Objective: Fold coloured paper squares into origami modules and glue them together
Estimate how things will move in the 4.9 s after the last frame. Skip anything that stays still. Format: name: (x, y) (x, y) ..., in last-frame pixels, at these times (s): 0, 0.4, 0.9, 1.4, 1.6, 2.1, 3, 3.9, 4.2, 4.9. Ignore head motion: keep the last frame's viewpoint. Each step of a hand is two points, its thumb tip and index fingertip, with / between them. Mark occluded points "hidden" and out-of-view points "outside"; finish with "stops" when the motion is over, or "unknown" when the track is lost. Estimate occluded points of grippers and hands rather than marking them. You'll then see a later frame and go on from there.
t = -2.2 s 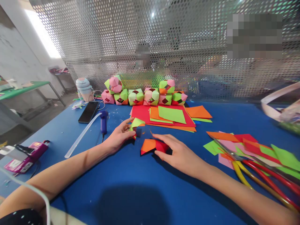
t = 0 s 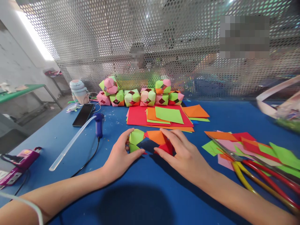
green origami module piece: (135, 139) (135, 140) (136, 153) (142, 152) (144, 151) (144, 151) (141, 153) (151, 183) (149, 184) (151, 177)
red and orange origami module piece: (160, 141) (160, 142) (163, 139) (162, 144) (161, 146) (163, 151) (156, 155) (181, 185) (181, 193) (178, 188)
left hand: (143, 150)/(135, 130) (143, 150)/(136, 130) (131, 154)/(143, 140) (143, 161)/(143, 138) (137, 157)/(143, 138) (142, 161)/(146, 138) (148, 162)/(146, 143) (150, 206)/(158, 175) (146, 203)/(159, 180) (153, 194)/(159, 163)
right hand: (158, 147)/(160, 129) (159, 148)/(159, 130) (162, 142)/(162, 129) (158, 145)/(159, 133) (159, 146)/(161, 132) (166, 166)/(153, 136) (155, 168)/(151, 140) (183, 206)/(177, 159) (184, 218)/(174, 165) (180, 206)/(171, 162)

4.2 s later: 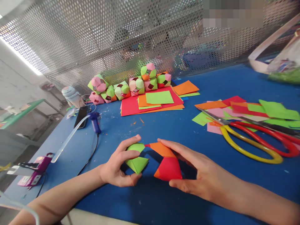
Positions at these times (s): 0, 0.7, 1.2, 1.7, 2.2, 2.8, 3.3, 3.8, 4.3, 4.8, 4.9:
green origami module piece: (137, 161) (139, 156) (141, 157) (141, 157) (143, 158) (142, 159) (140, 155) (141, 165) (140, 171) (140, 176) (141, 179)
red and orange origami module piece: (167, 163) (165, 160) (167, 157) (166, 157) (164, 157) (162, 157) (158, 156) (160, 163) (161, 170) (163, 177) (164, 182)
left hand: (139, 176)/(141, 155) (140, 167)/(144, 143) (141, 169)/(145, 141) (139, 166)/(144, 139) (139, 161)/(142, 134) (135, 158)/(142, 137) (133, 150)/(141, 136) (147, 171)/(147, 143) (156, 184)/(149, 144) (157, 191)/(149, 147) (158, 194)/(151, 150)
right hand: (170, 181)/(161, 142) (165, 172)/(158, 140) (166, 164)/(159, 140) (164, 163)/(158, 139) (163, 162)/(157, 139) (159, 164)/(154, 138) (160, 161)/(154, 137) (163, 172)/(152, 141) (167, 177)/(151, 150) (167, 182)/(154, 152) (167, 183)/(153, 155)

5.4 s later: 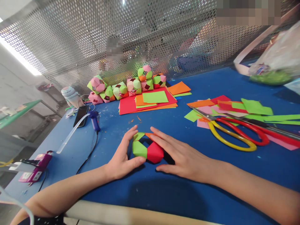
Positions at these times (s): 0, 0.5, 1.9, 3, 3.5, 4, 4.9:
green origami module piece: (139, 147) (138, 148) (117, 110) stops
red and orange origami module piece: (154, 151) (155, 149) (126, 108) (127, 105) stops
left hand: (144, 161)/(138, 132) (141, 157)/(138, 132) (108, 113)/(111, 112) (123, 127)/(126, 123) (123, 125)/(126, 121) (125, 125)/(127, 122) (120, 126)/(124, 124)
right hand: (160, 166)/(150, 136) (161, 160)/(154, 132) (127, 106)/(126, 114) unknown

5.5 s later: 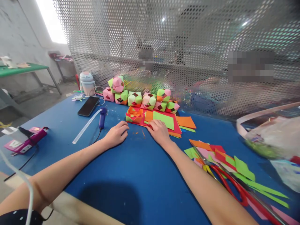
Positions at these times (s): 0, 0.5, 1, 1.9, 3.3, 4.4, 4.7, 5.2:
green paper square: (164, 119) (164, 119) (165, 116) (161, 120) (159, 135) (161, 139) (162, 139) (165, 147)
left hand: (126, 131)/(130, 130) (127, 131)/(130, 131) (127, 132)/(130, 133) (148, 132)/(151, 133) (146, 133)/(153, 133) (152, 142)/(153, 144) (151, 139)/(153, 139) (158, 151)/(158, 150)
right hand: (148, 126)/(148, 125) (149, 125)/(148, 125) (155, 122)/(156, 120) (169, 116)/(168, 116) (167, 145)/(162, 143) (168, 151)/(168, 154) (171, 147)/(172, 154) (168, 147)/(168, 141)

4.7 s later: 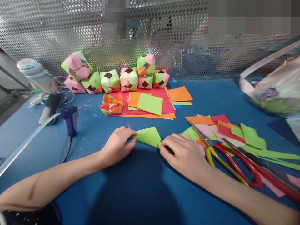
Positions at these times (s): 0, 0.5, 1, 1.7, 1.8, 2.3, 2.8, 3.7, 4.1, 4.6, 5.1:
green paper square: (149, 137) (153, 147) (152, 150) (145, 153) (144, 153) (143, 154) (143, 154) (144, 154) (144, 154) (141, 145) (144, 154)
left hand: (135, 138)/(138, 137) (145, 157)/(145, 153) (139, 147)/(145, 133) (133, 137)/(137, 140) (132, 138)/(135, 140) (132, 139)/(133, 141) (131, 138)/(133, 141) (131, 138)/(134, 142) (131, 138)/(134, 141) (155, 174)/(155, 161) (139, 147)/(127, 145)
right hand: (161, 143)/(164, 152) (157, 143)/(157, 133) (165, 139)/(159, 131) (159, 157)/(147, 151) (158, 160)/(147, 154) (157, 160)/(148, 157) (156, 163)/(149, 161) (156, 164)/(149, 162) (158, 169)/(147, 162) (153, 178)/(152, 168) (152, 179)/(146, 161)

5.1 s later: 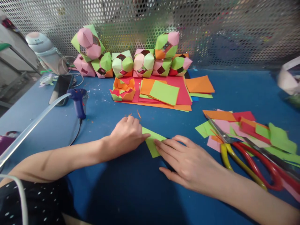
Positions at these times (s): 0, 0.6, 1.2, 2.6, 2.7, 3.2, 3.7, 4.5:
green paper square: (153, 142) (161, 142) (162, 145) (159, 143) (160, 143) (157, 143) (153, 143) (151, 142)
left hand: (149, 135)/(136, 131) (158, 152)/(151, 151) (157, 151)/(153, 147) (155, 152)/(145, 137) (154, 152)/(144, 136) (138, 117)/(140, 118) (140, 127)/(142, 128) (140, 126)/(142, 128)
right hand: (159, 166)/(154, 149) (162, 180)/(165, 162) (174, 144)/(161, 136) (184, 155)/(175, 146) (188, 155)/(177, 148) (186, 153)/(176, 150) (165, 154)/(158, 144) (170, 155)/(158, 151)

